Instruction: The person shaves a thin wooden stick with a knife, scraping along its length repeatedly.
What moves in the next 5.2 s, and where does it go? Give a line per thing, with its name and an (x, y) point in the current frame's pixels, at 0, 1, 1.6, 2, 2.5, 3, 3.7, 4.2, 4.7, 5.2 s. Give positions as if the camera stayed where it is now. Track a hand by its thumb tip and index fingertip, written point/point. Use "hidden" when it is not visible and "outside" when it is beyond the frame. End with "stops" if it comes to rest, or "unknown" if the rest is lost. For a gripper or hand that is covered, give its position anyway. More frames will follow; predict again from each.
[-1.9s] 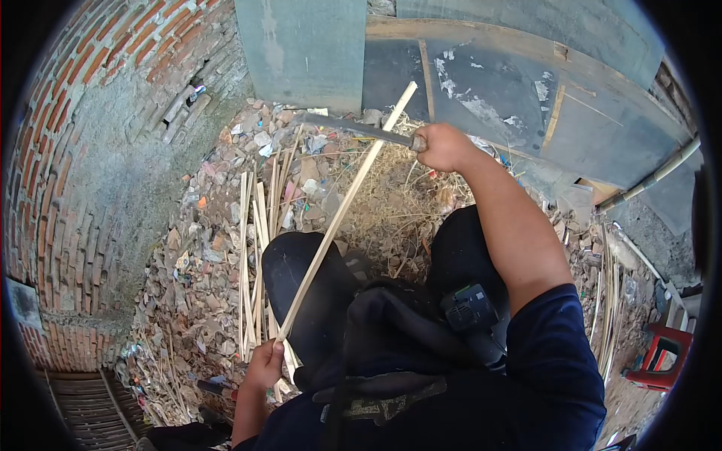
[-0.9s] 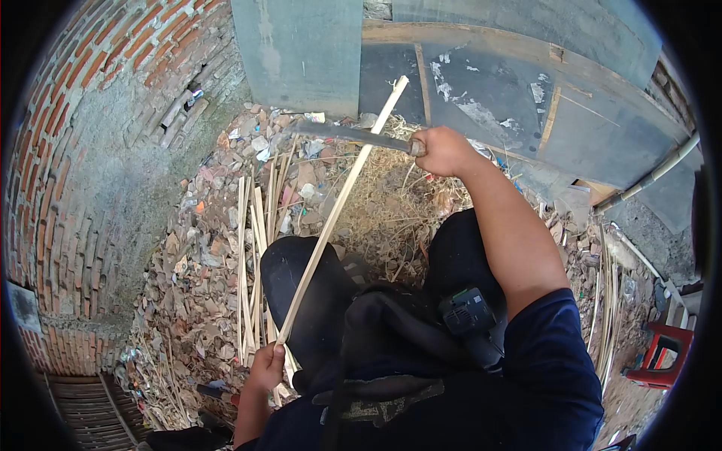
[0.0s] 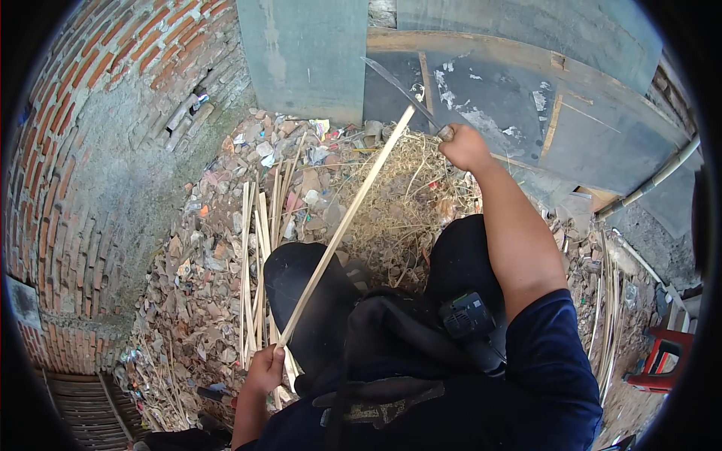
long thin pale wooden stick: (342, 225) (342, 210) (331, 207) (331, 210) (330, 214) (330, 211) (337, 214) (331, 211) (329, 208) (336, 215)
long knife with wooden handle: (408, 96) (453, 83) (331, 190) (327, 208) (349, 144) (341, 156) (371, 124) (339, 162) (341, 181) (344, 160)
left hand: (282, 347)/(283, 359) (286, 351)/(286, 361) (290, 342)/(291, 353) (291, 340)/(290, 350) (293, 340)/(288, 350) (291, 341)/(285, 352) (288, 340)/(282, 348) (284, 337)/(285, 352) (286, 338)/(280, 349) (294, 338)/(291, 350)
right hand: (446, 145)/(444, 135) (452, 129)/(460, 125) (396, 197)/(391, 186) (393, 201)/(388, 192) (402, 171)/(402, 164) (401, 181)/(396, 171) (414, 162)/(414, 156) (397, 184)/(393, 176) (405, 187)/(400, 174) (398, 182)/(393, 174)

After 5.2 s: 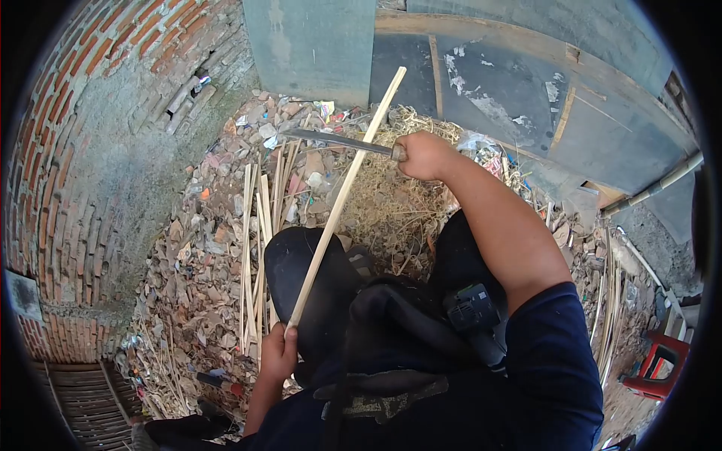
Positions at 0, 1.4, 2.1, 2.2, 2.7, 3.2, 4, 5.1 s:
long thin pale wooden stick: (341, 200) (350, 191) (344, 196) (343, 198) (345, 201) (346, 202) (349, 196) (351, 188)
long knife with wooden handle: (350, 142) (330, 203) (327, 183) (326, 180) (345, 140) (374, 113) (329, 195) (350, 120)
right hand: (406, 167)/(401, 158) (398, 198)/(394, 186) (391, 192)/(389, 182) (391, 185)/(386, 175) (401, 165)/(397, 156) (413, 148)/(415, 143) (397, 190)/(392, 181) (412, 152)/(412, 136)

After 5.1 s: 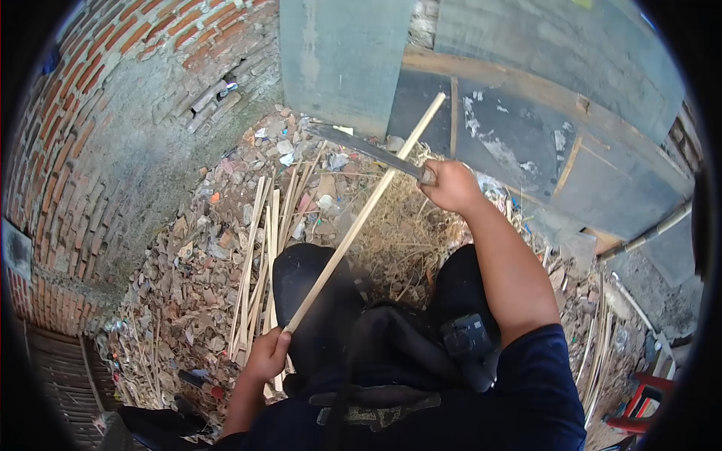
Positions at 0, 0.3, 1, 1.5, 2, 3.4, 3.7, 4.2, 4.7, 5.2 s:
long thin pale wooden stick: (364, 214) (339, 246) (272, 224) (267, 204) (254, 165) (441, 6) (398, 90) (337, 207) (328, 211) (332, 215)
long knife with wooden handle: (372, 151) (366, 149) (346, 183) (344, 178) (350, 154) (497, 75) (375, 130) (331, 232) (332, 206) (319, 223)
left hand: (288, 333)/(284, 344) (263, 314)/(244, 318) (258, 246)/(230, 227) (255, 220)/(232, 203) (250, 184)/(225, 149) (381, 121)/(376, 133) (314, 217)/(306, 235) (287, 326)/(285, 341) stops
right hand: (425, 187)/(427, 173) (412, 184)/(417, 167) (399, 216)/(403, 196) (390, 215)/(392, 195) (388, 208)/(389, 198) (479, 134)/(487, 132) (440, 177)/(443, 158) (400, 224)/(393, 215) (396, 211)/(393, 201) (381, 230)/(377, 219)

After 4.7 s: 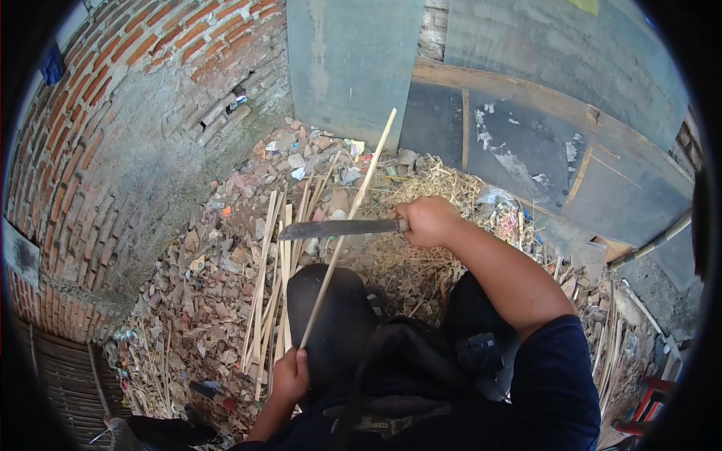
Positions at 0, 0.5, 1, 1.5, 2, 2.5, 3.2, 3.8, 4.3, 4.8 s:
long knife with wooden handle: (349, 227) (336, 244) (364, 181) (357, 208) (353, 204) (348, 208) (337, 264) (357, 226) stops
right hand: (412, 232)/(409, 220) (398, 250)/(393, 239) (412, 220)/(413, 212) (412, 228)/(410, 219) (407, 226)/(405, 216) (408, 231)/(404, 220) (403, 246)/(394, 236) (418, 233)/(413, 221) stops

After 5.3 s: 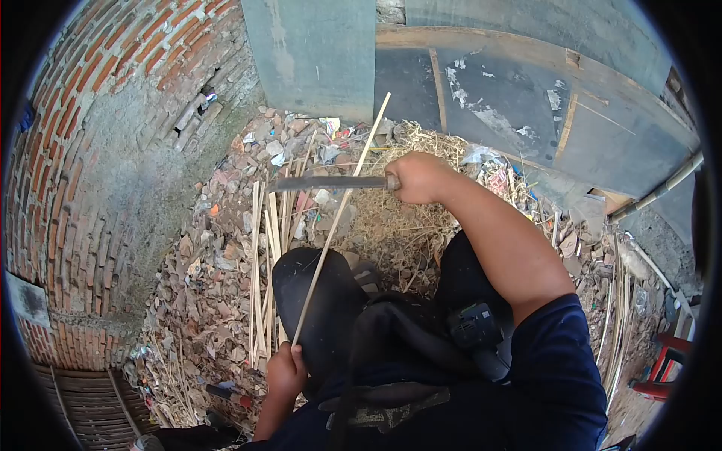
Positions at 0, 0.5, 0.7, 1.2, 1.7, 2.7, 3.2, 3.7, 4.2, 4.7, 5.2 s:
long thin pale wooden stick: (336, 220) (336, 220) (336, 218) (345, 227) (349, 233) (347, 225) (346, 223) (339, 218) (339, 224) (340, 216) (336, 213)
long knife with wooden handle: (340, 182) (341, 186) (347, 157) (344, 182) (384, 131) (391, 111) (396, 99) (380, 120) (388, 118) (409, 94) (408, 87)
left hand: (298, 345)/(294, 355) (298, 345)/(294, 354) (297, 346)/(293, 355) (296, 346)/(290, 352) (296, 344)/(290, 352) (293, 343)/(287, 354) (289, 342)/(285, 353) stops
right hand: (405, 191)/(398, 184) (407, 196)/(404, 189) (410, 181)/(406, 173) (412, 193)/(406, 186) (430, 163)/(430, 157) (432, 152)/(435, 145) (430, 147)/(432, 142) (426, 158)/(427, 150) (433, 156)/(435, 149) (440, 143)/(445, 138) (434, 138)/(445, 131)

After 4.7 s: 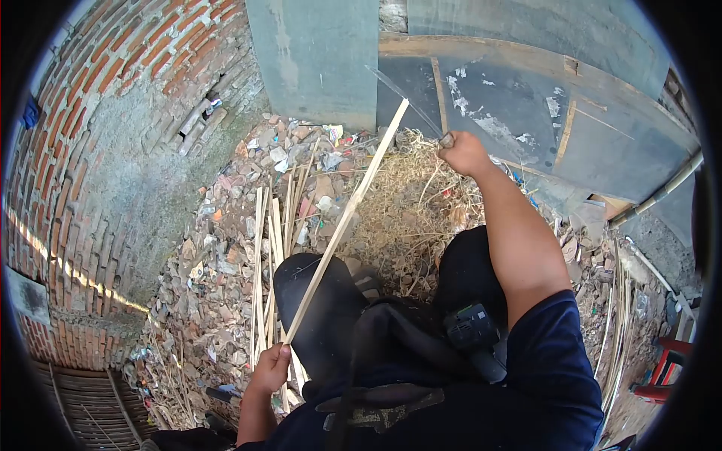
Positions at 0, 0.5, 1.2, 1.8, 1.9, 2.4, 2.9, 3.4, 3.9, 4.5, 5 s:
long thin pale wooden stick: (343, 222) (338, 218) (328, 218) (327, 216) (328, 217) (326, 220) (327, 226) (326, 220) (327, 218) (331, 225) (339, 220)
long knife with wooden handle: (411, 103) (410, 96) (389, 102) (366, 133) (350, 165) (334, 215) (337, 199) (333, 201) (335, 186) (342, 202) (343, 184)
left hand: (287, 346)/(287, 362) (288, 346)/(289, 362) (286, 344)/(292, 357) (288, 344)/(290, 355) (291, 344)/(289, 356) (297, 343)/(290, 349) (296, 343)/(286, 348) (296, 342)/(288, 347) (295, 338)/(288, 347) (298, 341)/(289, 346) (297, 334)/(289, 342)
right hand: (440, 150)/(445, 146) (435, 146)/(446, 139) (422, 152)/(428, 138) (409, 169)/(418, 157) (403, 187)/(409, 175) (399, 214)/(395, 202) (399, 207)/(398, 197) (400, 206)/(391, 196) (400, 195)/(398, 185) (402, 208)/(400, 198) (408, 193)/(402, 186)

